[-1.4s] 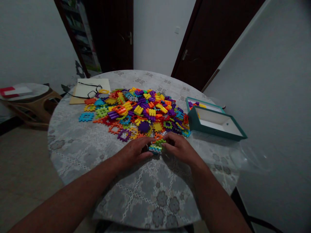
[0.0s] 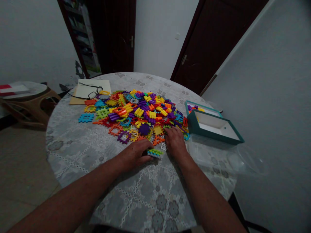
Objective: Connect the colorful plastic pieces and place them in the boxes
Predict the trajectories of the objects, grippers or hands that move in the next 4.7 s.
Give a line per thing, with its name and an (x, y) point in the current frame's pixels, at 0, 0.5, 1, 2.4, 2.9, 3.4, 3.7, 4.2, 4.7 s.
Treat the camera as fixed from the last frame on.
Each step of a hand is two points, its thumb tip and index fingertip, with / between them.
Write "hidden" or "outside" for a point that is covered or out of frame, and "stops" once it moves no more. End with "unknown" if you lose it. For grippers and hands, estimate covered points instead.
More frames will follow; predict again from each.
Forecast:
blue and green plastic piece stack: (155, 153) (155, 153) (155, 150) (212, 109) (206, 115) (201, 119) (203, 118) (203, 119) (199, 121)
left hand: (153, 158)/(153, 152) (153, 158)/(155, 151) (151, 156)/(155, 143) (148, 146)/(152, 131) (149, 147)/(155, 136) (149, 148)/(154, 138) (148, 145)/(151, 135) (148, 146)/(152, 138) (132, 129)/(135, 123)
right hand: (167, 135)/(163, 129) (169, 136)/(165, 132) (162, 145)/(157, 143) (201, 112)/(204, 111) unknown

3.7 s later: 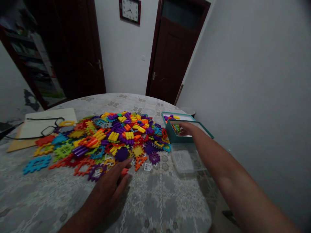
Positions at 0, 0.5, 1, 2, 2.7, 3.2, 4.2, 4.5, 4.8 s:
purple gear piece stack: (122, 154) (122, 154) (122, 154) (124, 158) (110, 164) (120, 187) (118, 190) (118, 190) (118, 187)
orange gear piece: (125, 171) (125, 173) (119, 175) (121, 181) (123, 176) (120, 184) hidden hidden hidden
left hand: (128, 174)/(131, 161) (129, 175)/(132, 164) (106, 161)/(109, 154) (121, 164)/(124, 155) (108, 167)/(109, 160) (114, 194)/(120, 188) (118, 193)/(120, 190) (118, 194)/(120, 192) (113, 195)/(117, 184)
right hand: (173, 121)/(175, 127) (175, 124)/(174, 127) (179, 119)/(180, 122) (122, 185)/(122, 175) (126, 181)/(127, 175) (129, 180)/(127, 183) (132, 170)/(130, 162) (134, 168)/(130, 166) (126, 183)/(120, 183)

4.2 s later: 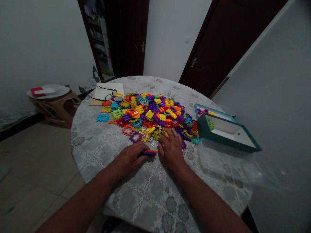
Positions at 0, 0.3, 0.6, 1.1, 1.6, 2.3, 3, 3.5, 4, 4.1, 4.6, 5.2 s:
yellow gear piece: (166, 134) (166, 134) (166, 134) (167, 133) (167, 136) (159, 143) (151, 150) hidden hidden hidden hidden hidden
left hand: (149, 156)/(150, 155) (149, 156)/(150, 155) (145, 155)/(148, 150) (149, 157)/(150, 155) (149, 160)/(152, 154) (146, 158)/(151, 147) (146, 157)/(151, 146) (147, 158)/(152, 147) (147, 158)/(151, 148) (147, 158)/(151, 148) (146, 158)/(151, 146) (146, 156)/(149, 140)
right hand: (160, 144)/(159, 137) (163, 143)/(160, 140) (156, 152)/(151, 149) (165, 143)/(161, 136) (168, 141)/(168, 140) (163, 151)/(162, 153) (156, 151)/(152, 150) (160, 134)/(160, 131) (158, 130)/(161, 129) (159, 130)/(161, 129) (163, 130)/(164, 129) (157, 148)/(155, 148)

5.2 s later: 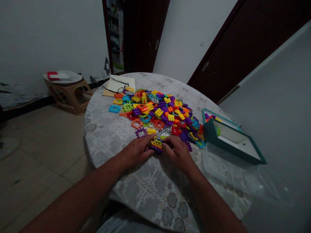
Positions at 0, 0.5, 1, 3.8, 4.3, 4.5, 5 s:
purple gear piece stack: (156, 146) (157, 147) (158, 146) (226, 134) stops
left hand: (152, 151)/(157, 136) (152, 151)/(158, 139) (152, 151)/(157, 137) (148, 142)/(149, 136) (142, 135)/(143, 131) (138, 131)/(139, 127) (140, 137)/(141, 129)
right hand: (164, 144)/(163, 144) (164, 145)/(161, 143) (161, 154)/(160, 140) (222, 126)/(220, 128) unknown

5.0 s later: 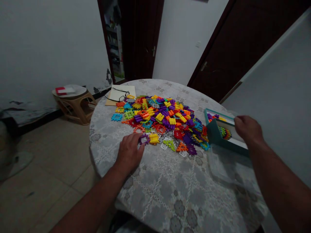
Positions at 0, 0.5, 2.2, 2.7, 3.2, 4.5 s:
purple square frame stack: (144, 139) (151, 145) (176, 147) (169, 152) stops
orange square frame piece: (139, 130) (139, 130) (139, 130) (139, 130) (139, 130) (170, 150)
yellow ridged block: (154, 138) (154, 138) (168, 140) (166, 138) stops
left hand: (142, 143)/(144, 135) (149, 152)/(154, 139) (165, 147)/(165, 146) (167, 149)/(166, 154) (140, 137)/(141, 135) (163, 146)/(165, 149)
right hand: (235, 120)/(233, 123) (171, 156)/(167, 151) (180, 147)/(176, 144) (174, 152)/(169, 146) (171, 155)/(169, 153) (173, 156)/(172, 150)

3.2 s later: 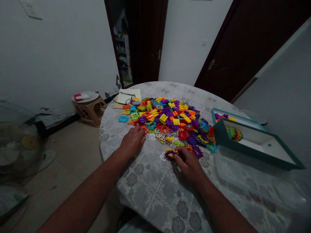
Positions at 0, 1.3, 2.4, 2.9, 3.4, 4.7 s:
orange square frame piece: (143, 131) (173, 150) hidden hidden hidden hidden
left hand: (144, 137)/(145, 135) (165, 146)/(167, 149) (168, 151)/(171, 154) (165, 158)/(173, 151) (168, 159)/(174, 150) (166, 157)/(171, 149)
right hand: (174, 155)/(172, 153) (176, 156)/(175, 150) (180, 158)/(175, 150) (175, 160)/(172, 148) (175, 161)/(172, 153) unknown

